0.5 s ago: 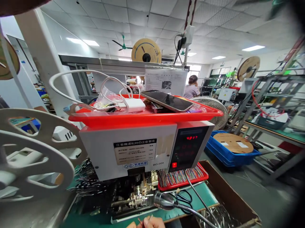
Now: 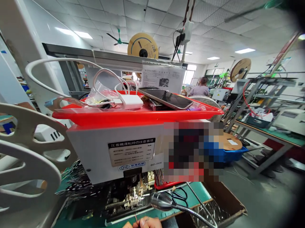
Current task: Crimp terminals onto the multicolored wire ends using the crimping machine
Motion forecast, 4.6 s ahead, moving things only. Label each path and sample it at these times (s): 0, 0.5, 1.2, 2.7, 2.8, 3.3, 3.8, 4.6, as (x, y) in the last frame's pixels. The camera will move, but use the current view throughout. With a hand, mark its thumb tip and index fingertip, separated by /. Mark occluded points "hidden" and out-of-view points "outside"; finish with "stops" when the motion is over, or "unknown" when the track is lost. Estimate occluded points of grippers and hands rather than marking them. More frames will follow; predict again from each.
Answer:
multicolored wire harness with black sleeve: hidden outside (136, 214) (133, 217) (133, 217) (133, 219) (134, 215) (133, 218)

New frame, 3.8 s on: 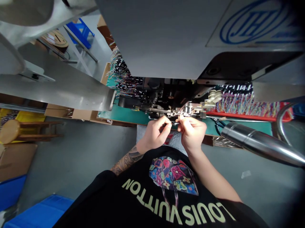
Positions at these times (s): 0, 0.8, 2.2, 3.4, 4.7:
multicolored wire harness with black sleeve: (174, 124) (174, 125) (173, 123) (174, 123) (251, 109)
right hand: (179, 115)/(176, 123) (178, 117)/(173, 124) (176, 116)/(175, 125) (179, 113)/(179, 128) (256, 98)/(250, 110)

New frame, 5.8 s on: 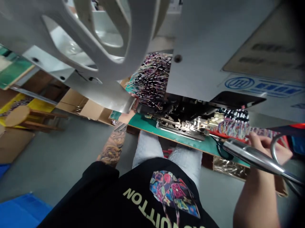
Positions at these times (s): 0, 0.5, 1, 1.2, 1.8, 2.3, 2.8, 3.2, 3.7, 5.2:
multicolored wire harness with black sleeve: hidden hidden (163, 147) (172, 146) (173, 142) (180, 139) (179, 136) stops

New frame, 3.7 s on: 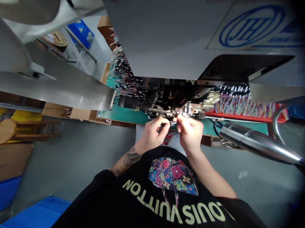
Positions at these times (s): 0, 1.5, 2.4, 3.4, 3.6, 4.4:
right hand: (177, 115)/(178, 130) (177, 119)/(174, 124) (178, 114)/(176, 126) stops

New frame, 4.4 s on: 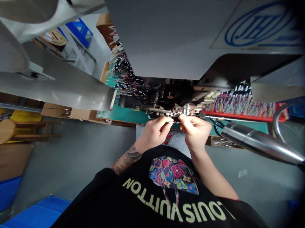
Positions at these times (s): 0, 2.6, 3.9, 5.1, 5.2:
multicolored wire harness with black sleeve: hidden (165, 133) (174, 132) (175, 124) (175, 124)
left hand: (171, 124)/(174, 123) (161, 134)/(163, 141) (174, 136)/(171, 139) (172, 126)/(172, 128) (172, 126)/(172, 128)
right hand: (179, 114)/(179, 125) (198, 124)/(192, 126) (179, 127)/(174, 134) (178, 113)/(179, 130) (177, 113)/(179, 130)

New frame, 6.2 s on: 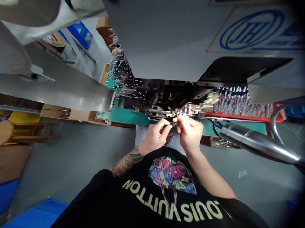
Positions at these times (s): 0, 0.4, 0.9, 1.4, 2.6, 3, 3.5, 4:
multicolored wire harness with black sleeve: (173, 125) (173, 126) (174, 125) (173, 126) (173, 125) (175, 126) (174, 124) (164, 130)
left hand: (171, 125)/(170, 128) (172, 126)/(169, 132) (173, 125)/(170, 131) (173, 126)/(168, 132) (170, 127)/(170, 130) (174, 126)/(170, 132) (173, 124)/(172, 129) (167, 134)/(160, 135)
right hand: (178, 115)/(177, 130) (175, 118)/(174, 126) (179, 114)/(177, 126) (176, 119)/(177, 131) (174, 119)/(174, 128) (177, 118)/(178, 129) (177, 115)/(177, 127) (169, 136)/(170, 138)

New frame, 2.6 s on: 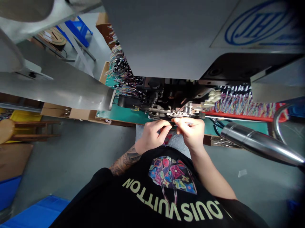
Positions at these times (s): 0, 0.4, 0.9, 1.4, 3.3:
multicolored wire harness with black sleeve: (173, 124) (175, 126) (175, 124) (165, 129) hidden
left hand: (170, 126)/(170, 129) (175, 125)/(171, 131) (173, 123)/(172, 129) (167, 134)/(160, 135) (124, 97)/(123, 90)
right hand: (174, 118)/(174, 127) (178, 117)/(178, 129) (178, 114)/(177, 127) (169, 135)/(170, 137) unknown

